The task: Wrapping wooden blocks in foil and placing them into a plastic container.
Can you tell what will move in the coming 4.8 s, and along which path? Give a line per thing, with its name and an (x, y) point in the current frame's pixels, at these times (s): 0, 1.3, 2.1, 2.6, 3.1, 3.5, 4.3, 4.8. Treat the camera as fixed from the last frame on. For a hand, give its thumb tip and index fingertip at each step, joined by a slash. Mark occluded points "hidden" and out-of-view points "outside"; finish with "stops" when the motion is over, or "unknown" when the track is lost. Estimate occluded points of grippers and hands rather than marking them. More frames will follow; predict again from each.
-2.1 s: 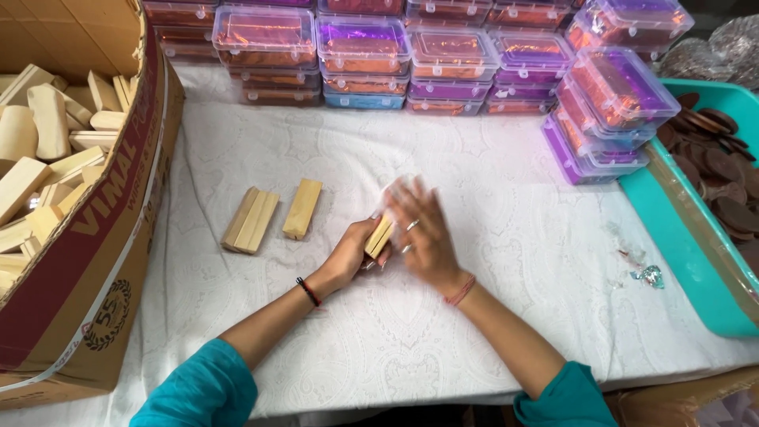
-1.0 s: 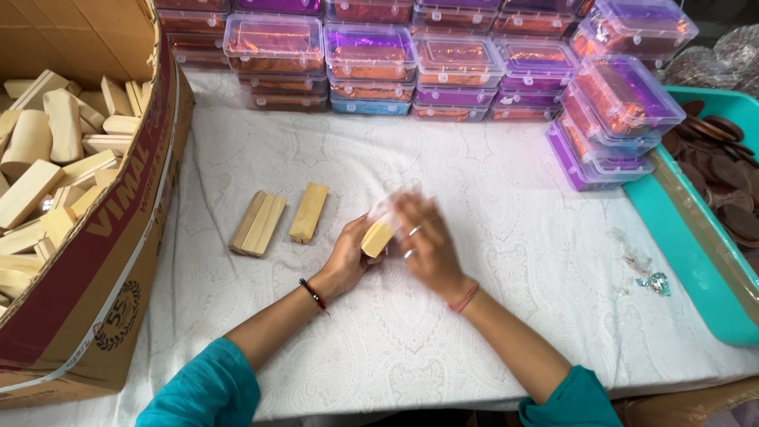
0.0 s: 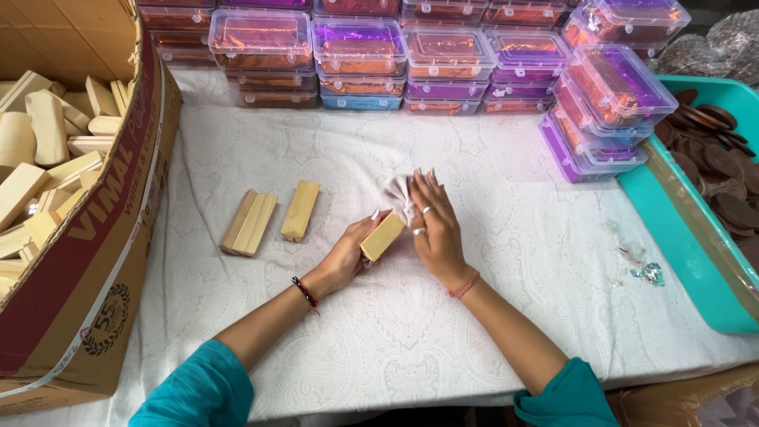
light wooden block: (383, 236) (371, 223) (372, 222) (378, 234) (385, 238) (364, 222) (376, 242) (372, 239)
small white cloth: (401, 196) (375, 219) (353, 259) (399, 220) (404, 213) (369, 235) (396, 218) (381, 216)
left hand: (374, 216)/(392, 229) (356, 211)/(377, 222) (359, 211)/(378, 215) (377, 215)/(395, 233) (380, 223)/(400, 235) (349, 202)/(386, 202) (378, 221)/(395, 224) (367, 216)/(389, 218)
right hand: (411, 209)/(405, 180) (389, 239)/(372, 208) (363, 266)/(352, 255) (402, 221)/(393, 199) (405, 215)/(399, 208) (364, 257)/(350, 244) (400, 220)/(389, 199) (383, 231)/(388, 190)

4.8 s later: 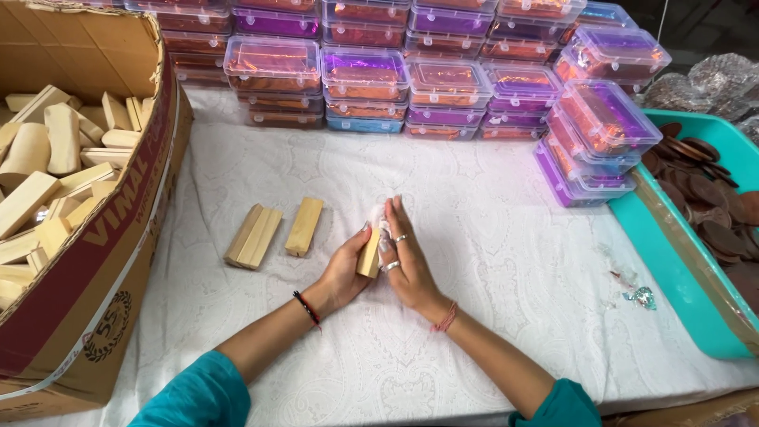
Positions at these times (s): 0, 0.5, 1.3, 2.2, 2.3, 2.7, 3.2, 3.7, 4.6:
light wooden block: (371, 250) (407, 197) (481, 189) stops
light wooden block: (304, 225) (304, 225) (370, 235) (369, 231) (363, 244) (370, 244) (369, 229) (386, 248) (379, 248)
small white cloth: (382, 228) (426, 237) (389, 217) (361, 243) (366, 221) (378, 233) (345, 250) (409, 230) (391, 225)
left hand: (367, 228)/(388, 231) (362, 228)/(355, 189) (374, 236)/(377, 214) (324, 207)/(377, 224) (334, 214)/(371, 231) (364, 233)/(384, 226) (356, 238)/(372, 235) (380, 248)/(397, 241) (359, 232)/(380, 260)
right hand: (384, 242)/(389, 203) (430, 220)/(426, 199) (391, 241)/(383, 211) (349, 281)/(339, 251) (364, 261)/(358, 231) (384, 252)/(378, 223) (346, 297)/(334, 257) (416, 228)/(405, 206) (391, 242)/(387, 214)

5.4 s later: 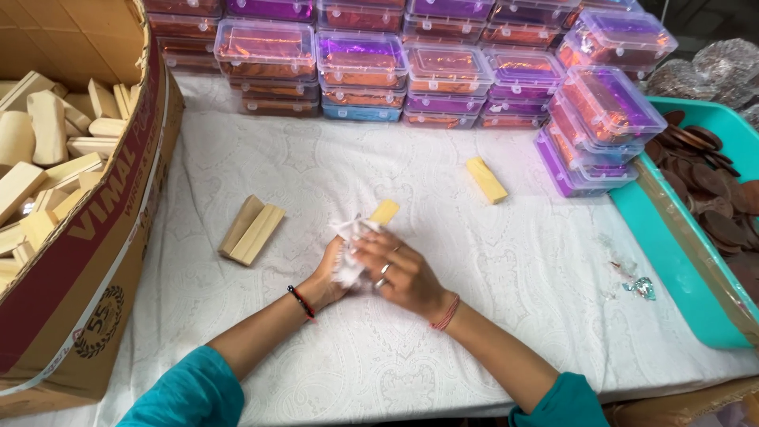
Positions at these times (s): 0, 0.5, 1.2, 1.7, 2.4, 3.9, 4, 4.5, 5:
light wooden block: (375, 223) (391, 252) (381, 223) (383, 201) (386, 210) (487, 180) stops
grooved wooden block: (257, 234) (257, 234) (257, 234) (257, 234) (257, 234) (389, 238) (386, 238) (373, 237) (379, 239)
small white cloth: (352, 246) (387, 216) (397, 206) (367, 222) (411, 239) (373, 242) (372, 236) (387, 232) (403, 229)
left hand: (355, 231)/(376, 235) (383, 231)/(397, 254) (355, 212)/(369, 224) (354, 229)/(374, 232) (373, 231)/(385, 214) (368, 250)/(367, 217) (355, 259)/(359, 211) (370, 249)/(348, 195) (371, 254)/(348, 199)
right hand: (358, 270)/(351, 256) (401, 230)/(395, 205) (408, 231)/(405, 215) (379, 250)/(366, 225) (426, 210)/(409, 212) (386, 261)/(368, 232) (385, 249)/(365, 240) (386, 244)/(377, 230) (407, 239)/(402, 227)

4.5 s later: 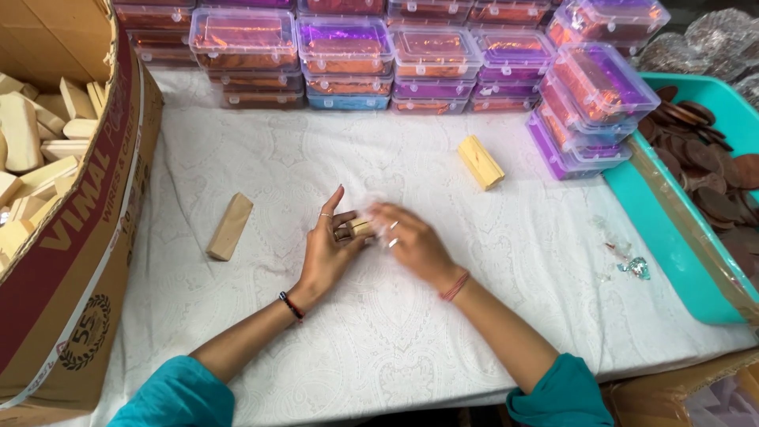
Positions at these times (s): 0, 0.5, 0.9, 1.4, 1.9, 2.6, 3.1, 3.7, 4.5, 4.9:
grooved wooden block: (365, 227) (372, 229) (362, 229) (373, 232) (373, 219) (384, 215) (363, 223) (370, 223) stops
small white cloth: (379, 222) (396, 218) (374, 217) (379, 209) (390, 206) (370, 211) (376, 209) (392, 215) (380, 226) (359, 218)
left hand: (363, 240)/(338, 185) (364, 245)/(338, 189) (363, 242)/(343, 188) (369, 241)/(354, 193) (365, 237)/(362, 199) (361, 245)/(357, 231) (362, 237)/(357, 212) (363, 239)/(361, 210) (365, 245)/(366, 224) (357, 243)/(358, 227)
right hand: (379, 234)/(369, 219) (400, 228)/(395, 216) (385, 236)/(376, 221) (392, 230)/(385, 214) (417, 220)/(403, 202) (372, 240)/(357, 230) (384, 234)/(376, 217) (411, 219)/(403, 205) (390, 233)/(380, 221) (381, 247)/(361, 216)

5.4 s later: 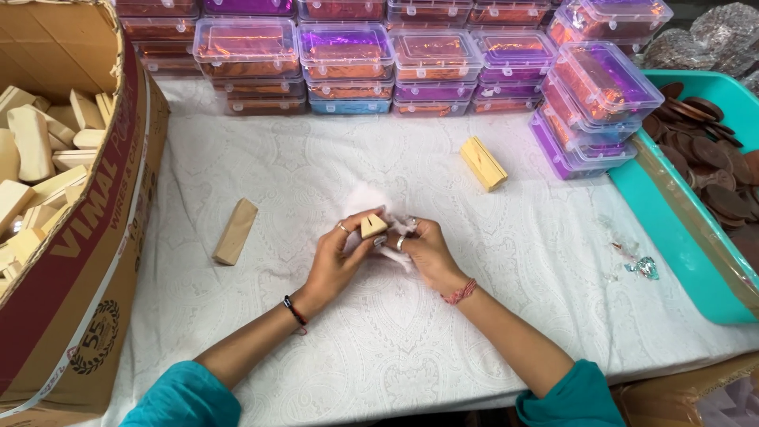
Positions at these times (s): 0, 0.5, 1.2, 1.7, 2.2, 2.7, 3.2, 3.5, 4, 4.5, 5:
grooved wooden block: (374, 225) (369, 223) (389, 185) (438, 170) stops
darker grooved wooden block: (235, 231) (235, 231) (235, 231) (298, 230) (361, 228) (363, 229) (365, 231) (364, 234) (367, 228) stops
small white cloth: (388, 231) (384, 216) (404, 226) (458, 185) (378, 230) (382, 215) (388, 216) (378, 218) (386, 213) stops
left hand: (374, 243)/(377, 212) (371, 238)/(376, 213) (379, 234)/(363, 185) (256, 208)/(250, 186) (366, 245)/(366, 218) (370, 249)/(360, 208) (367, 250)/(353, 200) (365, 251)/(342, 196) (366, 247)/(357, 201) (364, 245)/(346, 191) (361, 240)/(336, 190)
right hand: (389, 237)/(382, 231) (396, 227)/(389, 203) (401, 216)/(409, 186) (450, 180)/(454, 169) (392, 231)/(377, 213) (392, 231)/(373, 217) (401, 223)/(388, 205) (379, 233)/(363, 218) (402, 222)/(387, 208) (404, 221)/(393, 206) (385, 234)/(377, 216)

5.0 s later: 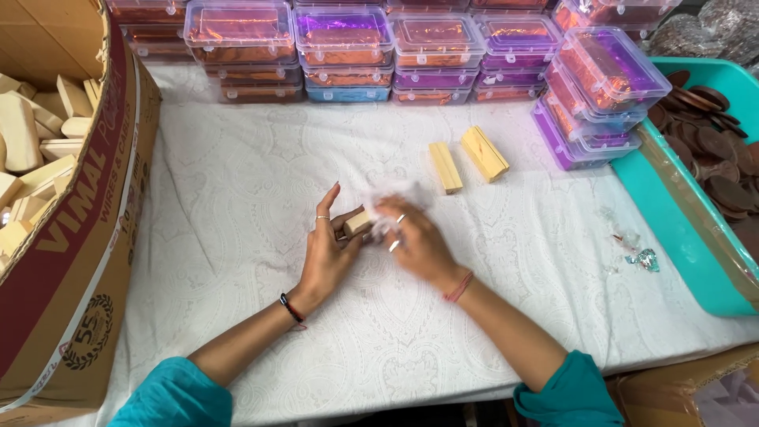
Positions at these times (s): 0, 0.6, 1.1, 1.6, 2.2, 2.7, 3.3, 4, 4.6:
darker grooved wooden block: (364, 221) (372, 214) (369, 220) (363, 221) (374, 222) (370, 221) (364, 220) (346, 225) (349, 243)
small white cloth: (390, 208) (400, 200) (377, 194) (380, 196) (423, 210) (365, 215) (371, 209) (388, 193) (351, 211)
left hand: (359, 235)/(333, 184) (361, 233)/(361, 205) (365, 239)/(349, 189) (362, 239)/(341, 185) (368, 241)/(357, 200) (370, 244)/(351, 198) (356, 229)/(360, 204) (340, 205)/(350, 201) (344, 218)/(370, 222)
right hand: (384, 229)/(376, 211) (413, 209)/(402, 197) (396, 218)/(383, 202) (386, 228)/(377, 214) (439, 178)/(442, 182) (385, 242)/(355, 225) (390, 223)/(376, 202) (398, 217)/(396, 186) (364, 242)/(342, 226)

